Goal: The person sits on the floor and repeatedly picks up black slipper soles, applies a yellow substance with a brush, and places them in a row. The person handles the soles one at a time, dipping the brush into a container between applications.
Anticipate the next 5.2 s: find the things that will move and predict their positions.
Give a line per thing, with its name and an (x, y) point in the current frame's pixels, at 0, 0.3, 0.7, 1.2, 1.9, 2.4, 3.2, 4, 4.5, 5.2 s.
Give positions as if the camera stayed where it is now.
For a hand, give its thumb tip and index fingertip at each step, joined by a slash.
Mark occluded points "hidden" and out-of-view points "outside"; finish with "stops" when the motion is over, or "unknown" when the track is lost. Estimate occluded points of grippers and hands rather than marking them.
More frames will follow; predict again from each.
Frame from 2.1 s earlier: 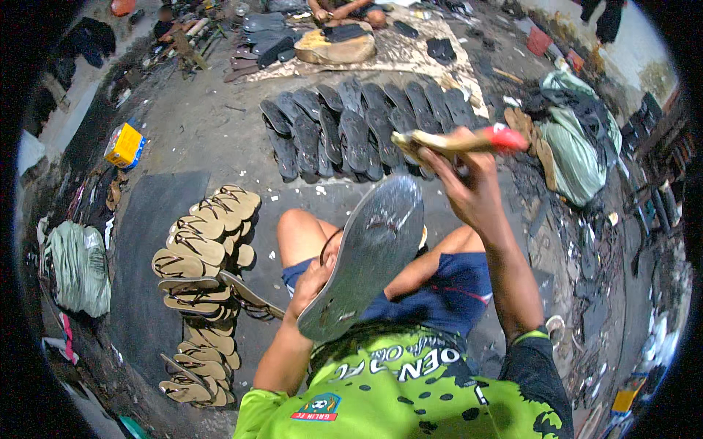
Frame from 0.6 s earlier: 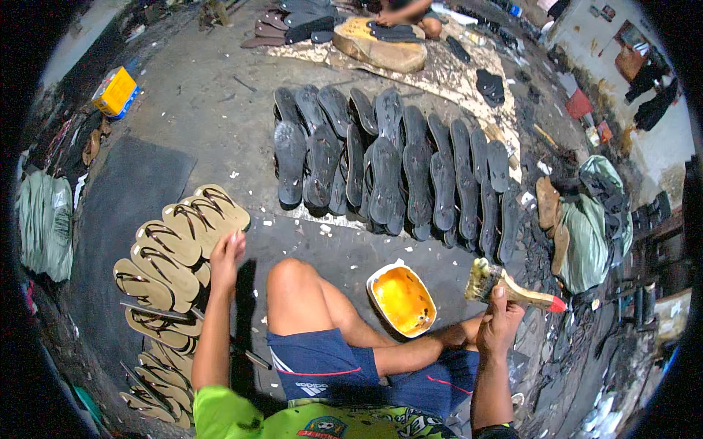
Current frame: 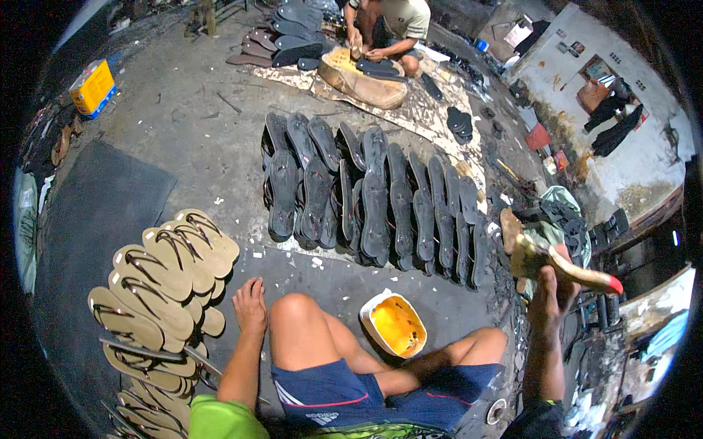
wooden brush with red tip: (562, 267) (569, 237) (624, 384) hidden hidden (570, 260) (516, 290) (409, 323) (428, 346) (493, 275)
tan flip-flop with black sole: (204, 363) (204, 363) (204, 363) (204, 363) (204, 363) (218, 357) (208, 356) (295, 330) (292, 325) (419, 311)
left hand: (263, 291)/(258, 279) (261, 294)/(257, 281) (261, 296)/(259, 280) (275, 325)/(259, 295) (263, 332)/(248, 304) (227, 357)/(195, 344) (249, 365)/(219, 357) (303, 354)/(301, 337) (304, 340)/(302, 323) (419, 306)/(418, 285)
right hand: (542, 268)/(544, 243) (554, 241)/(554, 228) (613, 386)/(617, 364) unknown

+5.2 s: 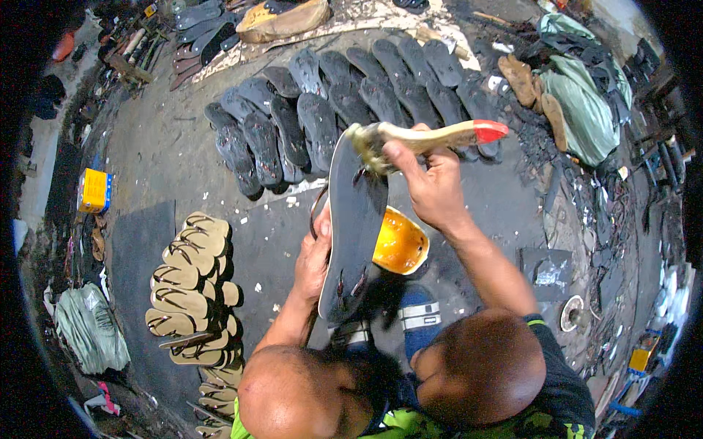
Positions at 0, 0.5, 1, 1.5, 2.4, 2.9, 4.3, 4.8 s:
wooden brush with red tip: (428, 139) (435, 117) (444, 154) (364, 304) (377, 87) (423, 235) (440, 199) (391, 233)
tan flip-flop with black sole: (355, 223) (334, 223) (331, 201) (277, 203) (333, 223) (314, 131) hidden hidden
tan flip-flop with black sole: hidden hidden hidden hidden hidden hidden (182, 296) (283, 272)
left hand: (326, 219)/(340, 191) (302, 219)/(330, 200) (300, 224)/(324, 205) (257, 189)/(286, 171) (297, 200)/(320, 176) (275, 105)/(314, 102) (168, 289)/(158, 302) (252, 284)/(247, 270)
right hand: (389, 161)/(384, 150) (391, 136)/(389, 124) (407, 168)/(410, 157) (341, 292)/(326, 287) (346, 122)/(345, 103) (404, 249)/(401, 239) (423, 211)/(423, 199) (396, 237)/(398, 227)

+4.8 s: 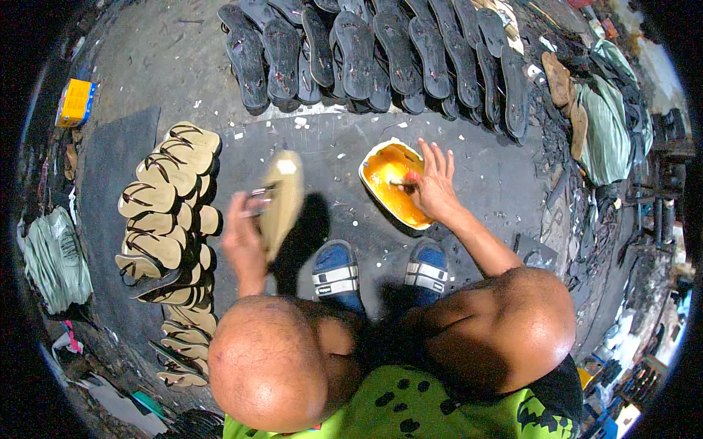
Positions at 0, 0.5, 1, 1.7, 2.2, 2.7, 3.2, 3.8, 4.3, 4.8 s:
wooden brush with red tip: (403, 182) (462, 220) (523, 184) (503, 109) (448, 222) (434, 247) (502, 89) (416, 238) (539, 169) (540, 194)
tan flip-flop with black sole: (279, 204) (319, 194) (321, 195) (414, 168) (390, 118) (398, 127) (418, 163) (426, 68) (468, 2) (502, 24)
left hand: (240, 215)/(237, 198) (329, 226)/(321, 202) (313, 190)/(312, 171) (365, 147)/(389, 131) (317, 111)/(355, 103) (343, 98)/(378, 87) (362, 128)/(389, 104) (325, 52)/(368, 49) outside (469, 15)/(467, 20)
right hand: (407, 187)/(411, 178) (457, 225)/(461, 219) (503, 186)/(491, 173) (462, 111)/(466, 104) (409, 226)/(411, 210) (410, 225)/(407, 204) (449, 99)/(455, 84) (398, 222)/(397, 210) (526, 158)/(523, 153) (530, 186)/(527, 183)

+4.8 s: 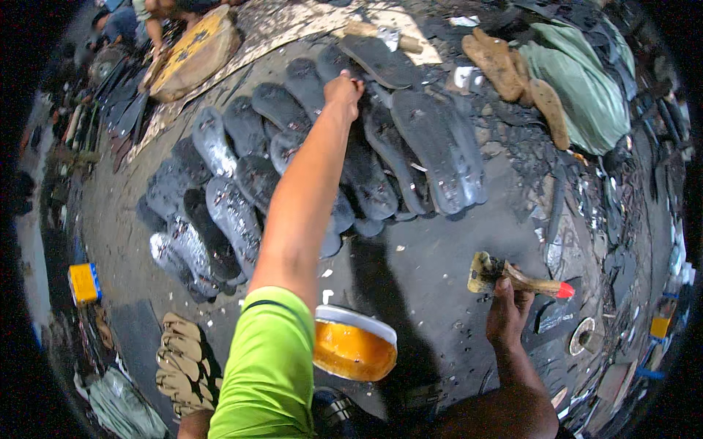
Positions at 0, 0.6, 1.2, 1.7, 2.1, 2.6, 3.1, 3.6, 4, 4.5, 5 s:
wooden brush with red tip: (518, 281) (332, 337) (417, 344) (422, 354) (353, 346) outside (387, 323) outside outside (308, 415) (404, 357)
tan flip-flop with black sole: hidden (174, 374) (184, 359) (293, 361) (267, 377) (285, 387) (265, 398) (216, 385) (212, 374) (222, 375) (204, 155)
left hand: (342, 68)/(347, 73) (170, 365)/(161, 368) (215, 389)/(209, 385) (309, 375)/(299, 358) (230, 386)/(238, 354) (239, 394)/(246, 360) (223, 412)/(230, 379) (177, 380)/(188, 374) (184, 376)/(190, 352) (185, 388)/(194, 366) (171, 144)/(206, 139)
right hand: (500, 282)/(499, 269) (343, 338)/(333, 332) (396, 356)/(397, 345) (420, 366)/(426, 356) (332, 364)/(324, 321) outside (310, 342)/(313, 306) outside outside (259, 401)/(238, 398) (356, 372)/(355, 359)

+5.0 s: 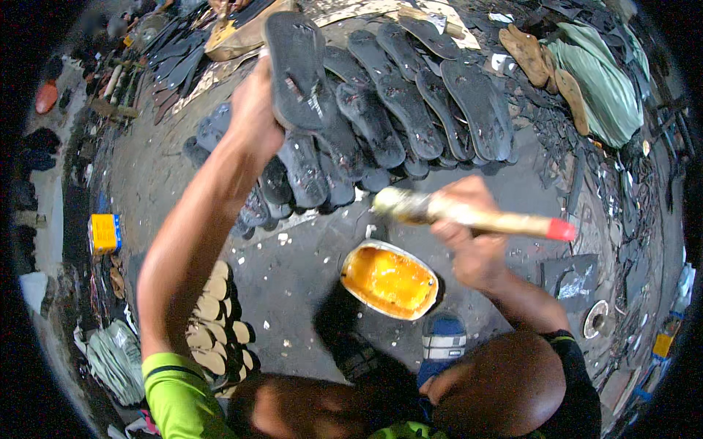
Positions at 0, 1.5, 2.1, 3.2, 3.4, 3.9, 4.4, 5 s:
wooden brush with red tip: (470, 216) (400, 271) (386, 271) (420, 194) (354, 375) (393, 238) (359, 378) (360, 375)
tan flip-flop with black sole: hidden (200, 300) (325, 321) (335, 301) (312, 292) (292, 288) (239, 271) (289, 265)
left hand: (274, 56)/(301, 62) (212, 289)/(202, 291) (339, 343)/(329, 333) (287, 303)/(304, 260) (279, 303)/(290, 263) (243, 299)/(258, 260) (203, 278)/(223, 249) (245, 268)/(256, 224)
right hand: (426, 239)/(428, 219) (405, 274)/(398, 264) (392, 276)/(389, 265) (357, 235)/(358, 210) (337, 371)/(322, 370) (346, 278)/(346, 253) (332, 380)/(326, 376) (319, 385)/(302, 374)

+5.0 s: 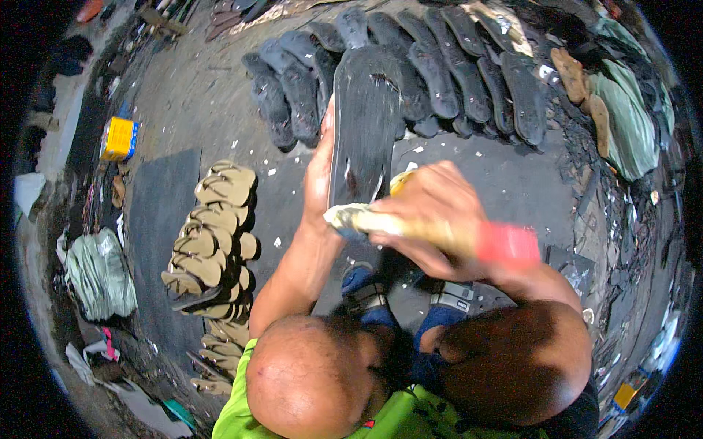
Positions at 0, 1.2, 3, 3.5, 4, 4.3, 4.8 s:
wooden brush with red tip: (431, 230) (414, 245) (431, 201) (420, 205) (490, 229) (504, 228) (501, 118)
tan flip-flop with black sole: (364, 137) (337, 118) hidden hidden hidden hidden hidden
tan flip-flop with black sole: hidden hidden (224, 189) (314, 229) (345, 236) (329, 235) (359, 179)
left hand: (324, 126)/(343, 97) (297, 105)/(332, 86) (234, 174)/(216, 186) (294, 237)/(288, 221) (359, 263)/(351, 241) (314, 229)/(328, 218) (323, 188)/(347, 159)
right hand: (378, 248)/(369, 225) (382, 243)/(371, 230) (436, 206)/(436, 196) (425, 213)/(427, 205) (481, 241)/(488, 237) (484, 242)/(491, 243) (503, 114)/(479, 107)

